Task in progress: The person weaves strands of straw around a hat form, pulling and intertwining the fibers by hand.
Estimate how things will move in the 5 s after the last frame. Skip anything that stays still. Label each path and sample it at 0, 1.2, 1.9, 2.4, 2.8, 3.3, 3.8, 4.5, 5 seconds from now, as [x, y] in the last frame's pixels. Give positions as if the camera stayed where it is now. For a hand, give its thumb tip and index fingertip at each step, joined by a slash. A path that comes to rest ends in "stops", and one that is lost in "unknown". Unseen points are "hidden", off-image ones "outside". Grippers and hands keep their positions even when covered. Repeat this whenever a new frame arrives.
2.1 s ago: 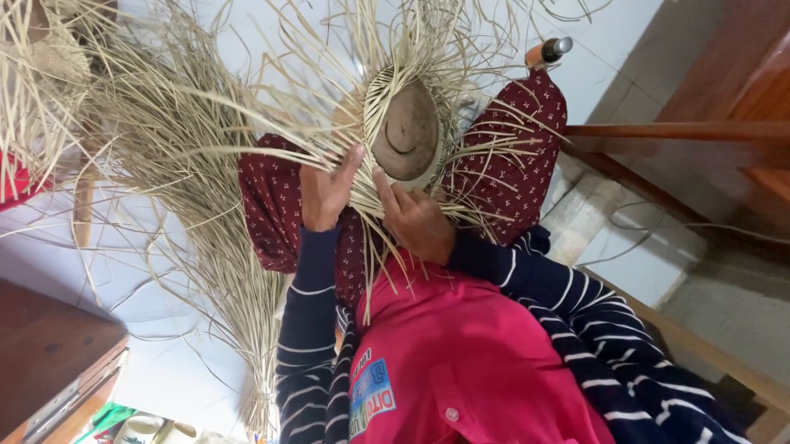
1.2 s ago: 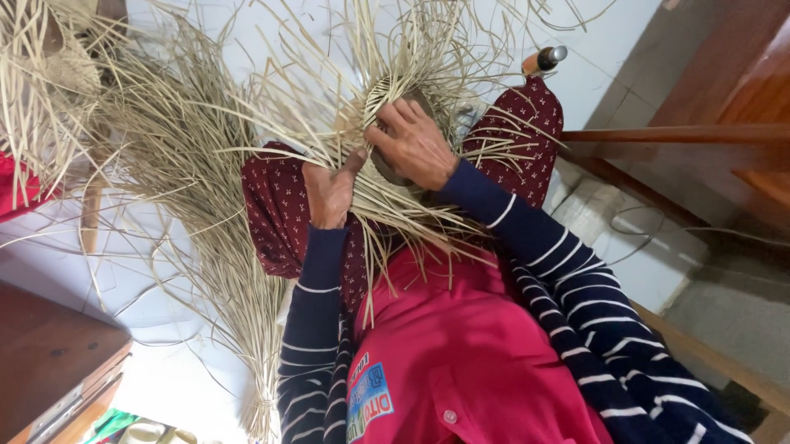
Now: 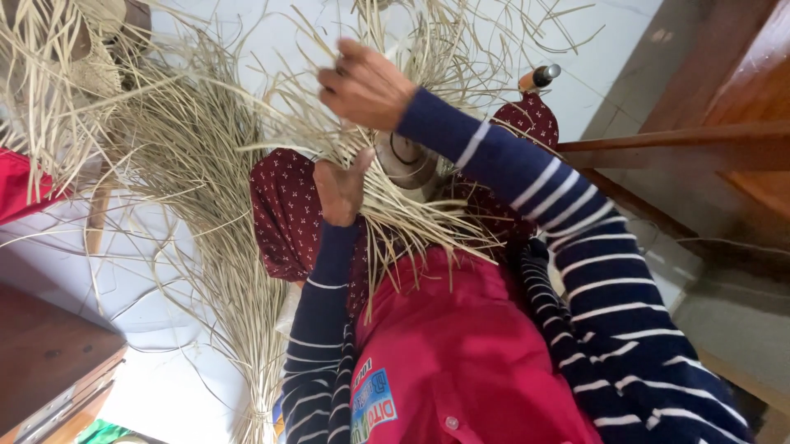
partly woven straw hat on a wooden form: [395, 153] [404, 151] [397, 146] [377, 146] [366, 143] [358, 146] [354, 149] [367, 142] [358, 144]
left hand: [369, 153]/[344, 182] [371, 169]/[363, 149] [327, 150]/[314, 141] [327, 181]/[324, 179] [330, 177]/[326, 177] stops
right hand: [336, 88]/[344, 92] [337, 231]/[342, 229] [326, 259]/[332, 261] [324, 258]/[317, 255] [368, 186]/[346, 169] [321, 172]/[317, 164] [324, 195]/[331, 182] [336, 164]/[339, 152] [338, 194]/[334, 188]

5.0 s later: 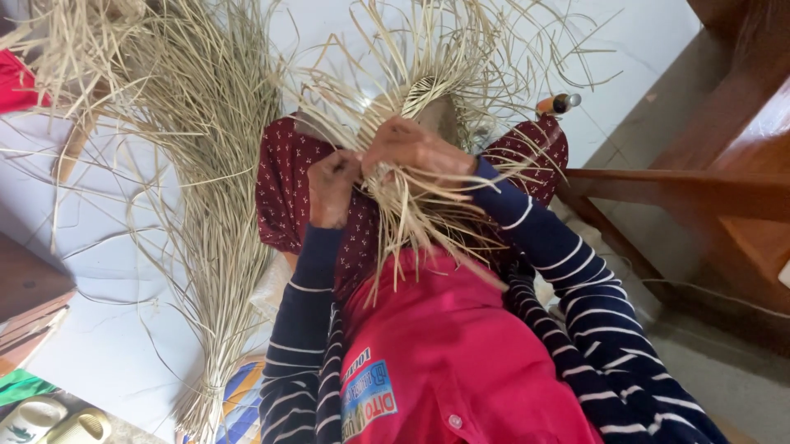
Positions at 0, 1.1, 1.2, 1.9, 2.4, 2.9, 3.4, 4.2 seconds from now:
partly woven straw hat on a wooden form: [410, 133] [414, 135] [414, 135] [421, 131] [423, 137] [427, 135] [432, 137] [438, 138]
left hand: [368, 159]/[370, 154] [379, 156]/[374, 158] [375, 158]/[368, 157] [367, 151]/[368, 160] [368, 151]/[368, 155] [389, 146]/[382, 151] [377, 151]/[378, 150] [385, 165]/[384, 153]
right hand: [378, 178]/[375, 171] [366, 146]/[370, 136] [361, 142]/[370, 136] [376, 155]/[380, 154] [376, 142]/[381, 143] [364, 138]/[373, 127] [391, 161]/[394, 154] [434, 169]/[405, 145]

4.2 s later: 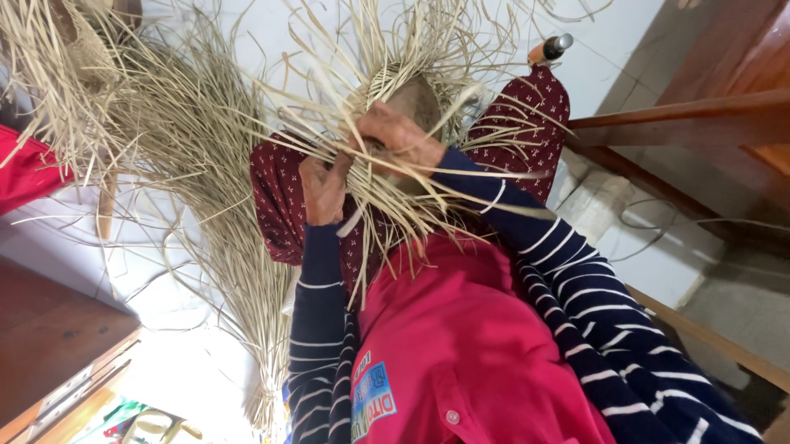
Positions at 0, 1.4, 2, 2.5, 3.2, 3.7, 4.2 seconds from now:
left hand: [353, 164]/[351, 152] [351, 151]/[348, 151] [351, 150]/[346, 140] [350, 143]/[343, 130] [355, 137]/[319, 103] [357, 137]/[357, 140] [356, 139]/[343, 172]
right hand: [388, 163]/[357, 144] [373, 173]/[362, 162] [352, 154]/[352, 147] [356, 139]/[356, 137] [363, 133]/[350, 132] [354, 109]/[361, 106] [351, 120]/[355, 120]

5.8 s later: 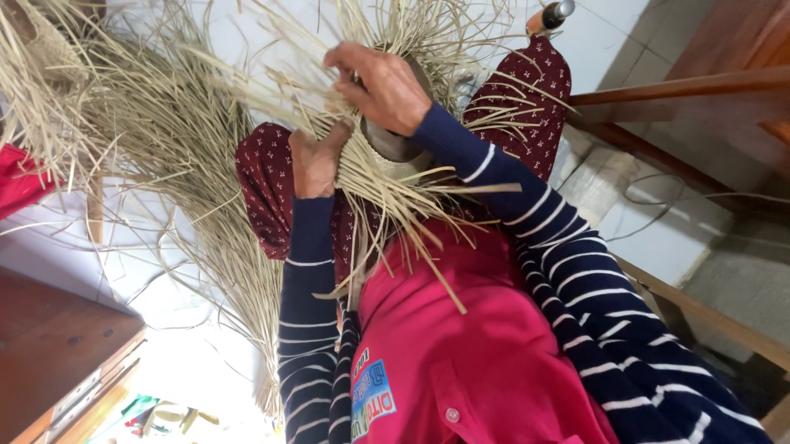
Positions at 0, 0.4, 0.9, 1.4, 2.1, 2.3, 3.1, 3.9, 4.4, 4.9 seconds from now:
partly woven straw hat on a wooden form: [388, 109] [387, 108] [386, 107] [387, 108] [383, 106] [383, 107] [382, 112] [383, 120] [374, 117] [361, 109]
left hand: [349, 125]/[343, 147] [349, 125]/[346, 154] [341, 117]/[328, 160] [351, 119]/[335, 154] [350, 115]/[327, 144] [349, 111]/[328, 138] [362, 100]/[345, 123] [293, 137]/[285, 131] [326, 153]/[321, 154] [328, 144]/[323, 158]
right hand: [338, 82]/[340, 81] [372, 117]/[343, 108] [377, 110]/[338, 104] [368, 123]/[379, 130] [341, 89]/[347, 91] [287, 55]/[294, 51] [341, 145]/[345, 151] [313, 222]/[324, 227] [369, 151]/[329, 156] [335, 127]/[321, 116]

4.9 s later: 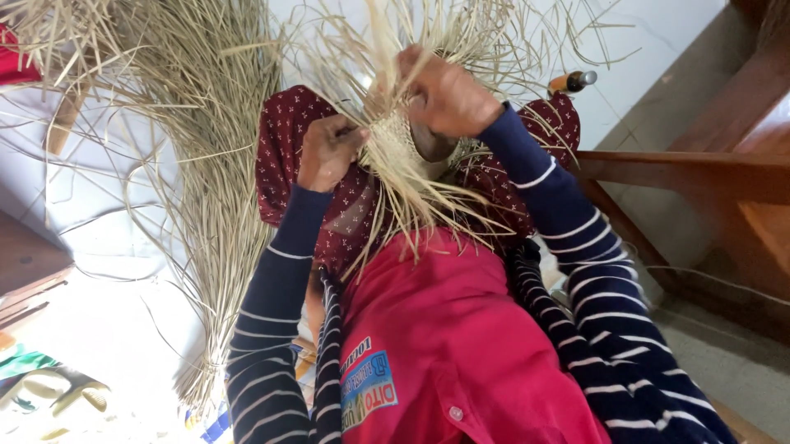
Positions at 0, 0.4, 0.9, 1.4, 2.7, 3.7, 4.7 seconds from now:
partly woven straw hat on a wooden form: [415, 109] [412, 113] [416, 116] [420, 119] [418, 127] [423, 126] [424, 124]
left hand: [365, 132]/[357, 144] [353, 133]/[361, 129] [373, 136]/[369, 128] [355, 134]/[356, 135] [372, 137]/[367, 121] [389, 133]/[383, 146] [387, 132]/[383, 144]
right hand: [394, 115]/[384, 101] [357, 112]/[371, 110] [356, 117]/[369, 113] [379, 132]/[379, 137] [368, 120]/[373, 117] [392, 152]/[392, 146] [387, 128]/[399, 127]

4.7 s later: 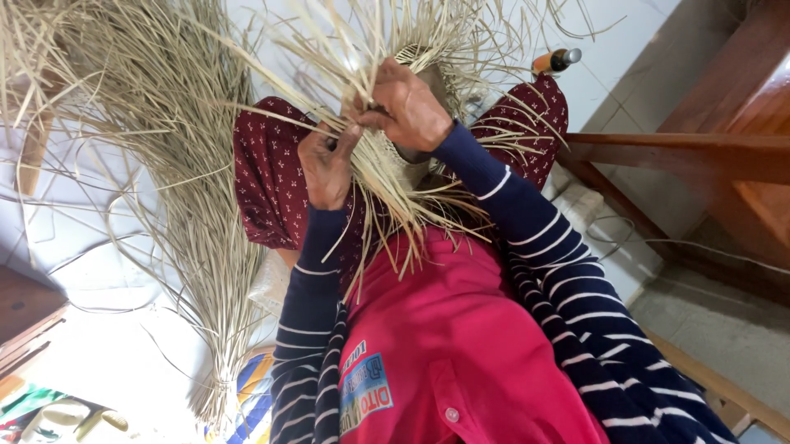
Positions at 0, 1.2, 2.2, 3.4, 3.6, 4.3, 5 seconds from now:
partly woven straw hat on a wooden form: [397, 111] [401, 106] [406, 103] stops
left hand: [358, 123]/[355, 136] [368, 120]/[357, 127] [364, 117]/[366, 115] [365, 110]/[344, 113] [375, 111]/[373, 100] [366, 116]/[353, 118] [374, 109]/[367, 111]
right hand: [359, 118]/[371, 116] [355, 88]/[370, 84] [387, 101]/[383, 101] [373, 89]/[375, 97] [361, 104]/[372, 89] [386, 142]/[380, 131] [367, 106]/[374, 108]

